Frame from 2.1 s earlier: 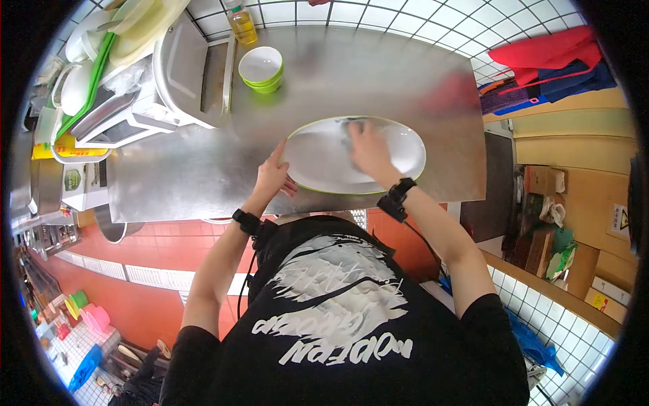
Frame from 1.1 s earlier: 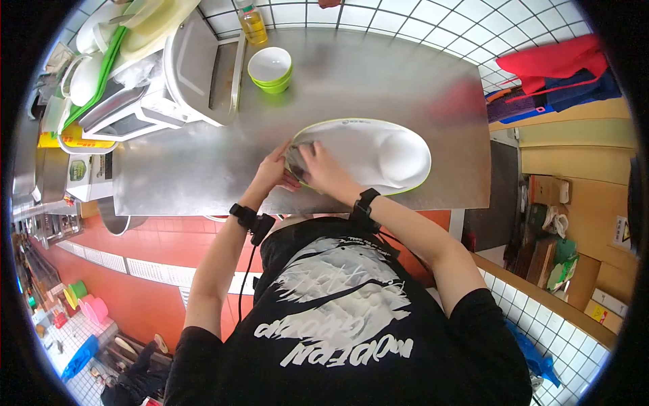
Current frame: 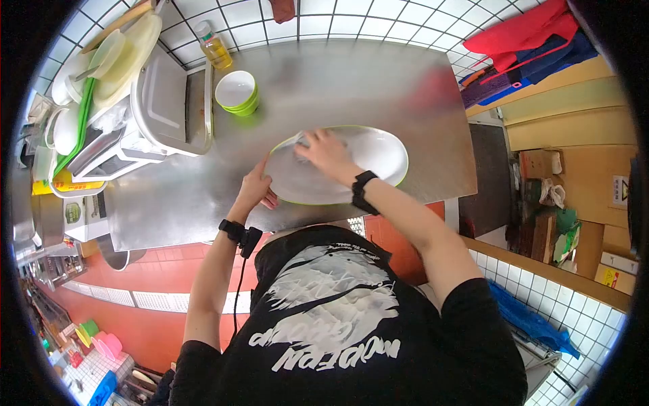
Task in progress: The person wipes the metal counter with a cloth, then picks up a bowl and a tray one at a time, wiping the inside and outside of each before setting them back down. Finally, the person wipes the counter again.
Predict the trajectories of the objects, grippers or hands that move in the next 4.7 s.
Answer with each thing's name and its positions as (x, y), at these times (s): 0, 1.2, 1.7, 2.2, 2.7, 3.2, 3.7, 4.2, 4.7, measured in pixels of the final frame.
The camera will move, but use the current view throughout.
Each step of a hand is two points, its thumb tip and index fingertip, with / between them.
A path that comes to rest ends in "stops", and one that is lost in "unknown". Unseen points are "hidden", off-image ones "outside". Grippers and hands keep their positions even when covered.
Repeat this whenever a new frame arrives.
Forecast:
gray cloth: (303, 146) (379, 175) (422, 144) (434, 147) (434, 147) (434, 147) (431, 150) (428, 154) (429, 112)
green and white oval tray: (338, 164) (337, 165) (337, 165) (335, 167) (342, 153) (329, 129) (354, 143) (291, 119) (298, 102)
left hand: (268, 180)/(268, 153) (269, 180)/(265, 153) (272, 180)/(261, 177) (269, 186)/(267, 179) (261, 181)/(262, 150) (216, 153)/(219, 105) (267, 189)/(291, 168) (253, 203)/(258, 170) (283, 190)/(281, 157)
right hand: (310, 154)/(301, 147) (386, 185)/(378, 167) (422, 150)/(428, 130) (400, 157)/(404, 161) (432, 128)/(410, 141) (429, 91)/(403, 88) (430, 56)/(402, 59) (426, 136)/(433, 120) (416, 122)/(424, 99)

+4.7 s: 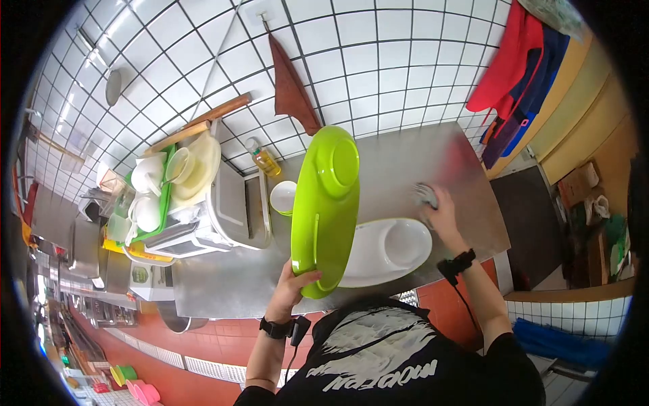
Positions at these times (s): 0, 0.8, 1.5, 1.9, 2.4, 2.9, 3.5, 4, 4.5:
gray cloth: (427, 197) (330, 165) (404, 155) (344, 140) (383, 147) (329, 234) (323, 244) (293, 193) (343, 189)
green and white oval tray: (324, 213) (336, 224) (319, 220) (335, 228) (327, 214) (302, 189) (292, 177) (320, 197) (324, 208)
left hand: (319, 274)/(317, 252) (317, 289)/(319, 263) (290, 294)/(293, 264) (312, 300)/(316, 281) (270, 276)/(290, 251) (253, 211)/(286, 192) (253, 212)/(298, 186) (281, 226)/(312, 207) (289, 247)/(302, 229)
right hand: (426, 205)/(427, 185) (341, 185)/(326, 164) (405, 169)/(406, 137) (355, 146)/(335, 125) (396, 147)/(384, 119) (351, 246)/(337, 229) (332, 262)/(320, 265) (329, 202)/(299, 183) (365, 203)/(339, 185)

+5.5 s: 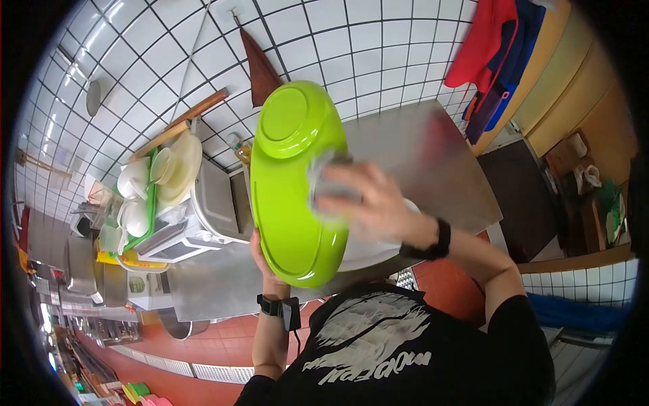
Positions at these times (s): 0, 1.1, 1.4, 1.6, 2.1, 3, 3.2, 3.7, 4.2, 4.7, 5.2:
gray cloth: (327, 185) (309, 157) (318, 194) (356, 160) (317, 169) (373, 182) (390, 200) (422, 234) (422, 211) (402, 161) (393, 157)
green and white oval tray: (299, 185) (318, 207) (296, 203) (296, 204) (300, 198) (333, 187) (348, 206) (340, 229) (351, 192) (349, 148) (342, 142)
left hand: (251, 232)/(271, 214) (308, 262)/(308, 246) (287, 261)/(288, 243) (283, 267)/(285, 249) (286, 266)/(287, 247) (311, 273)/(312, 256) (325, 272)/(345, 247) (332, 273)/(349, 255) (316, 222)/(314, 211) (315, 173)/(311, 169) (311, 168)/(295, 165)
right hand: (344, 211)/(325, 202) (296, 144)/(307, 138) (322, 198)/(310, 182) (360, 170)/(344, 157) (330, 188)/(305, 175) (364, 147)/(360, 131) (407, 173)/(398, 162) (416, 206)/(407, 205) (419, 180)/(410, 181) (393, 142)/(395, 135) (386, 138)/(391, 130)

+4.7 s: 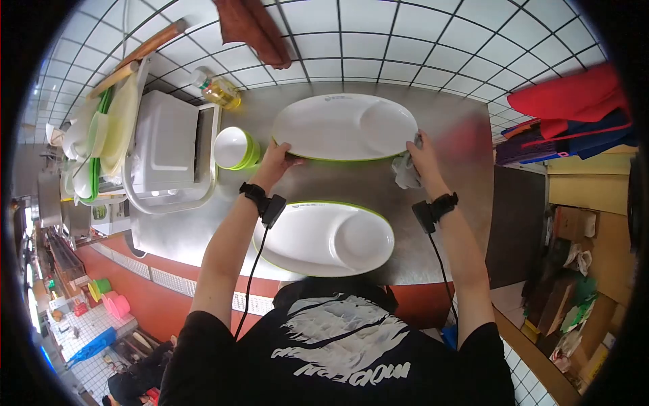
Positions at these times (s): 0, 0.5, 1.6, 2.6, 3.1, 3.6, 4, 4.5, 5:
gray cloth: (407, 168) (400, 155) (356, 228) (367, 242) (339, 264) (339, 237) (365, 240) (331, 217) (255, 240)
green and white oval tray: (345, 127) (341, 113) (324, 125) stops
left hand: (290, 144)/(289, 132) (289, 133)/(273, 120) (259, 223)/(262, 210) (257, 226)/(259, 211) (258, 224)/(261, 210) (257, 227)/(260, 213) (255, 226)/(254, 212) (257, 246)/(254, 221) (251, 242)/(255, 223)
right hand: (408, 141)/(415, 129) (401, 130)/(413, 119) (360, 237)/(365, 212) (373, 254)/(362, 244) (343, 272)/(338, 260) (344, 243)/(343, 226) (367, 247)/(361, 233) (329, 236)/(323, 218) (260, 248)/(253, 230)

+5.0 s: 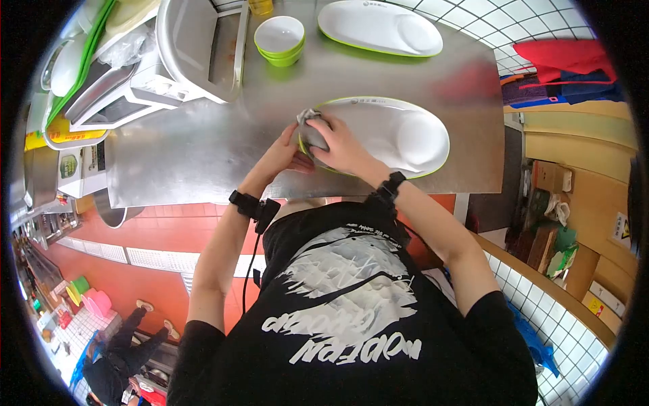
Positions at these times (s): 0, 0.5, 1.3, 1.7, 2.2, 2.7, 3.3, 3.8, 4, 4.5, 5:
gray cloth: (311, 133) (360, 166) (335, 160) (341, 157) (370, 117) (386, 133) (352, 119) (336, 129) (352, 164) (450, 157) (447, 157)
left hand: (298, 143)/(299, 123) (306, 131)/(317, 110) (308, 134)/(315, 111) (301, 137)/(317, 111) (300, 136)/(315, 109) (302, 138)/(316, 111) (300, 139)/(312, 115) (300, 138)/(313, 114) (300, 139)/(309, 114) (306, 145)/(296, 145) (305, 154)/(304, 139)
right hand: (316, 145)/(311, 120) (374, 183)/(357, 172) (346, 177)/(328, 158) (351, 170)/(334, 156) (378, 123)/(364, 104) (391, 152)/(379, 138) (358, 134)/(347, 119) (334, 149)/(329, 135) (359, 179)/(346, 168) (449, 145)/(457, 135) (444, 145)/(448, 140)

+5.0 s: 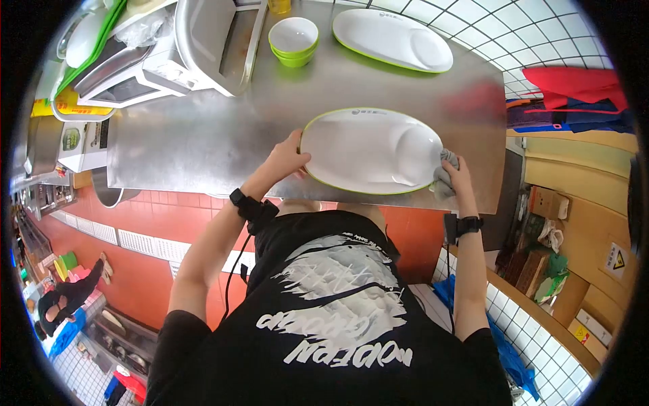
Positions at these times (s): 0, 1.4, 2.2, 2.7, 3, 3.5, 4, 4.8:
gray cloth: (445, 174) (483, 108) (341, 91) (459, 63) (392, 87) (473, 99) (483, 113) (491, 38)
green and white oval tray: (371, 150) (380, 139) (400, 105) (379, 120) (406, 96) (368, 86) (402, 121) (378, 112)
left hand: (305, 156)/(306, 141) (254, 94)/(303, 94) (331, 182)/(344, 143) (298, 206)/(315, 176) (305, 180)/(319, 131) (253, 187)/(268, 119) (334, 177)/(348, 140) (303, 177)/(337, 123)
right hand: (443, 161)/(448, 157) (495, 127)/(471, 113) (341, 134)/(336, 91) (448, 57)/(454, 40) (316, 145)/(307, 107) (483, 71)/(473, 63) (502, 85)/(484, 71) (476, 23)/outside

